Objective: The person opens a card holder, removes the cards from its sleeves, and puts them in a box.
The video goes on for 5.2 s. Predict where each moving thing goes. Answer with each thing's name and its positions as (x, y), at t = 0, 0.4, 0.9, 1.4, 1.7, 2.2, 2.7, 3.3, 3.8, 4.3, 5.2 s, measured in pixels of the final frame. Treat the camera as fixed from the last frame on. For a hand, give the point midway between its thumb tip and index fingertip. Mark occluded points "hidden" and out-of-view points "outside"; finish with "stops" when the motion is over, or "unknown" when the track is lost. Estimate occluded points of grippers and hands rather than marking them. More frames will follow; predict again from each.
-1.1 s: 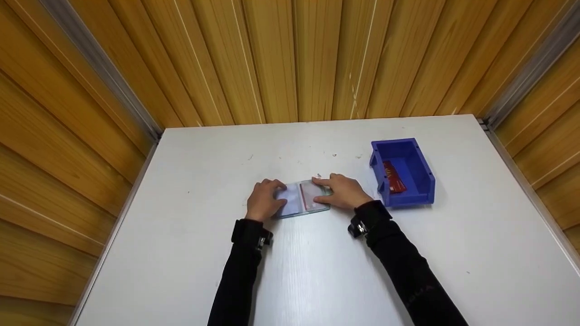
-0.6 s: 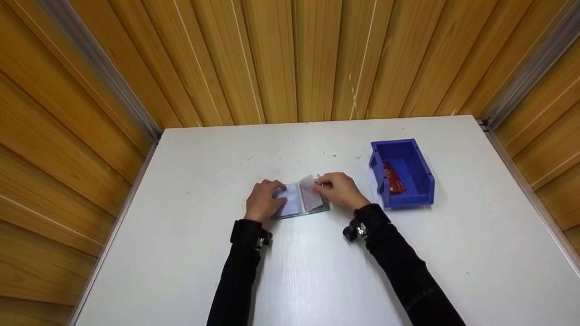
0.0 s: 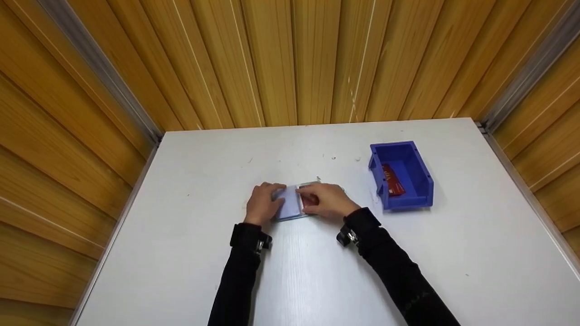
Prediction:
red VIP card: (309, 199) (309, 199) (309, 199) (309, 199) (312, 198) (312, 199) (309, 198) (296, 199) (292, 180) (295, 172) (304, 180)
left hand: (289, 194) (286, 198) (299, 197) (305, 192) (303, 191) (305, 196) (304, 198) (293, 195) (286, 180) (289, 172) (301, 181)
right hand: (304, 204) (317, 200) (319, 200) (319, 200) (319, 200) (319, 201) (319, 201) (319, 201) (319, 202) (319, 201) (313, 171)

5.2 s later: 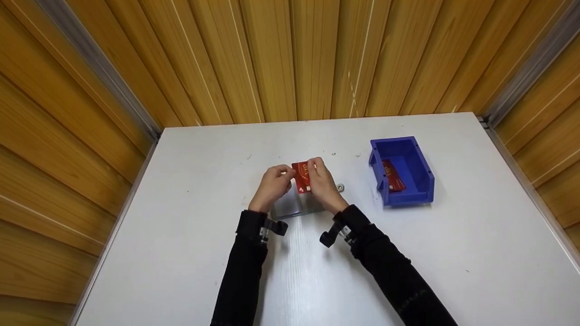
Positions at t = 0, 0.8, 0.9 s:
red VIP card: (304, 177) (327, 168) (334, 164)
left hand: (300, 177) (295, 185) (291, 188)
right hand: (312, 168) (336, 158) (343, 154)

